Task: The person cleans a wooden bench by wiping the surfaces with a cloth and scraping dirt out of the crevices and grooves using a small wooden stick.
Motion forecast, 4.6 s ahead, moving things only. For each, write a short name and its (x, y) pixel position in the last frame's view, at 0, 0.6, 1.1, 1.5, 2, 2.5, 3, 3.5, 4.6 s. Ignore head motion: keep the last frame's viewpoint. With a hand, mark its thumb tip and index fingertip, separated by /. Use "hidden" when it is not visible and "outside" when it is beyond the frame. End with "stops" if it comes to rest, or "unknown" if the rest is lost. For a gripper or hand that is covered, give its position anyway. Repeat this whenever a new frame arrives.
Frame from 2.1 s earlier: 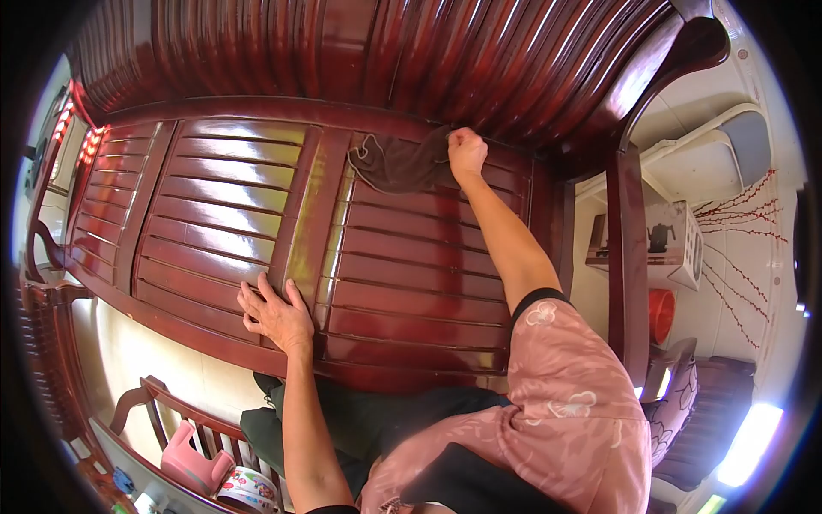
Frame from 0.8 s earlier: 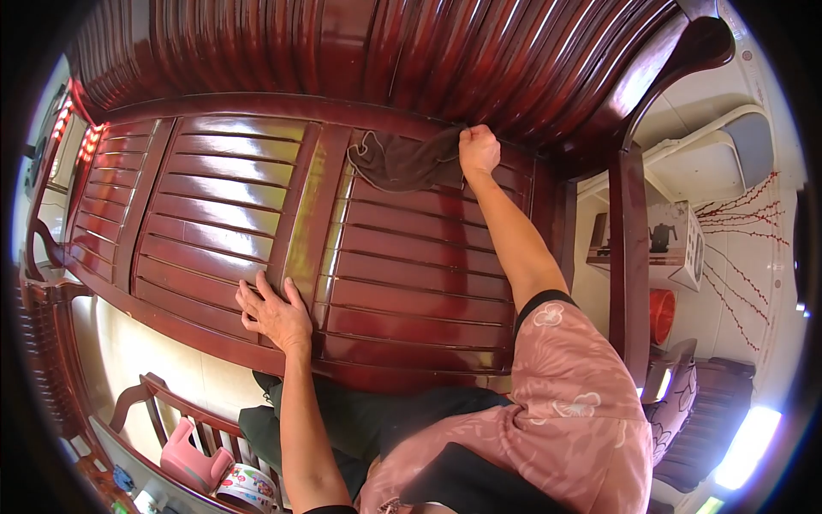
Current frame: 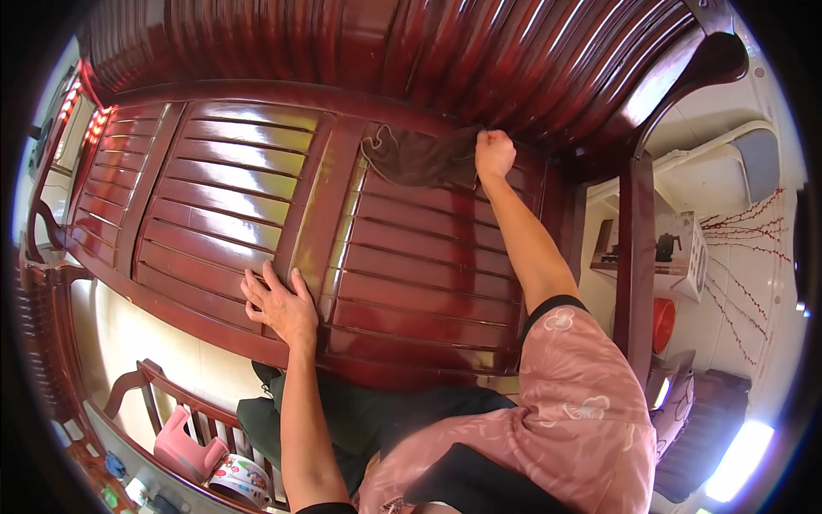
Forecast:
dark brown cloth: (423, 157) (422, 155) (419, 157) (420, 158) (415, 156) (426, 159) (428, 157) (431, 158) (448, 150)
right hand: (481, 133)/(485, 137) (481, 127)/(483, 133) (472, 125)/(475, 129) (477, 127)/(481, 133) (470, 126)/(473, 129) (500, 146)/(501, 150) (496, 134)/(499, 138) (508, 152)/(512, 152) (508, 175)/(509, 157)

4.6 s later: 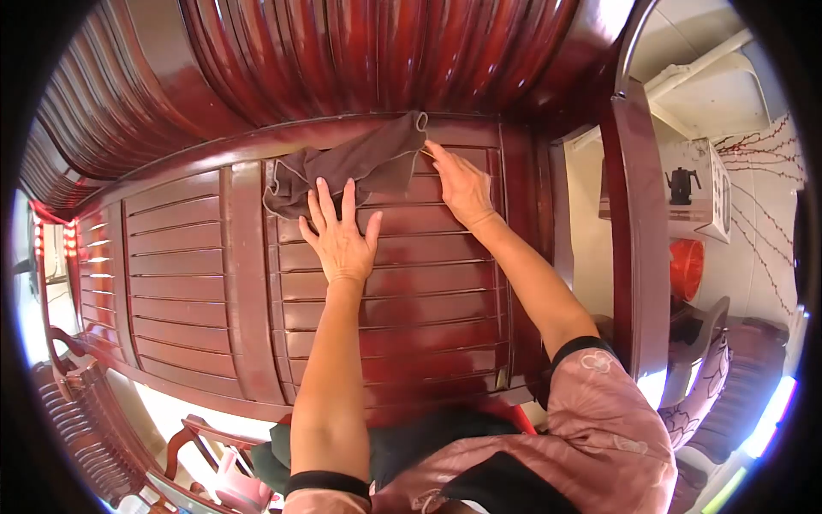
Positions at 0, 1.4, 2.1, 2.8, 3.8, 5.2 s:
small wooden stick: (426, 153) (417, 141) (403, 178) (414, 168) hidden hidden
left hand: (375, 213)/(349, 180) (375, 213)/(343, 180) (375, 213)/(334, 180) (373, 212)/(322, 179) unknown
right hand: (440, 164)/(432, 143) (431, 153)/(422, 135) (413, 187)/(404, 156) (419, 168)/(418, 158) (420, 120)/(427, 119) (398, 126)/(405, 127)

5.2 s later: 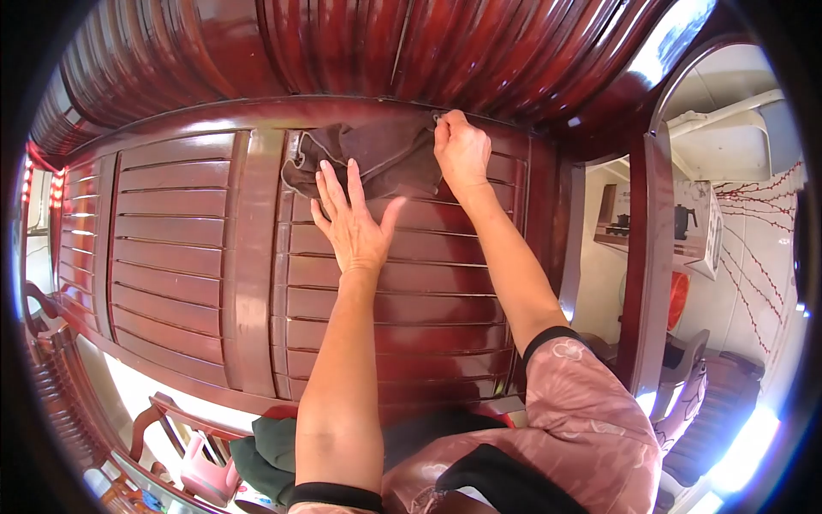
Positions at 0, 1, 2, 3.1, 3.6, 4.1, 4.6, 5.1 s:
dark brown cloth: (367, 154) (376, 153) stops
right hand: (440, 121)/(447, 123) (461, 116)/(460, 124) (465, 113)/(465, 120) (485, 122)/(486, 127) (490, 127)/(490, 130) (488, 129)/(493, 125) (479, 136)/(489, 119) (483, 137)/(488, 127)

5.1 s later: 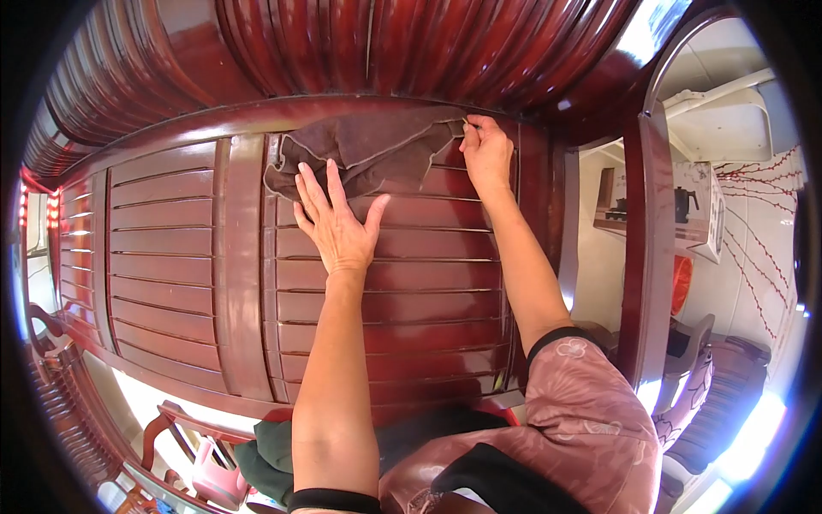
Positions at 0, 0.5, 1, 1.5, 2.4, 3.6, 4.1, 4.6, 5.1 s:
dark brown cloth: (363, 150) (364, 150) (365, 149) (365, 148) (368, 148) (370, 150) (370, 150) (390, 145) (423, 133)
right hand: (467, 126)/(473, 116) (470, 123)/(474, 115) (463, 107)/(465, 111) (465, 105)/(471, 111) (471, 111)/(479, 115) (469, 109)/(480, 111) (473, 110)/(479, 114) (530, 169)/(536, 153) (518, 178)/(525, 157)

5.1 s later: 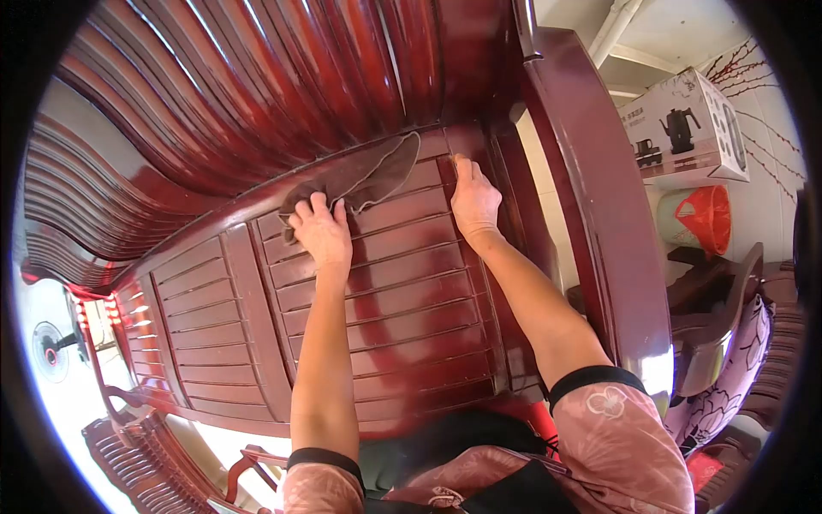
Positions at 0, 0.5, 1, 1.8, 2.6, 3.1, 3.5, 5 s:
dark brown cloth: (353, 180) (360, 129) (355, 86) (413, 140) (408, 143) (391, 166) (390, 181) (385, 195)
left hand: (340, 204)/(318, 196) (363, 152)/(372, 131) (396, 126)/(361, 96) (426, 166)/(425, 150) (413, 165)/(423, 150) (387, 188)/(388, 177) (367, 236)/(361, 238) unknown
right hand: (462, 181)/(459, 158) (463, 175)/(459, 157) (463, 180)/(460, 159) (462, 178)/(460, 157) (461, 174)/(459, 158) (461, 176)/(459, 158) (459, 178)/(461, 156) (406, 187)/(400, 165)

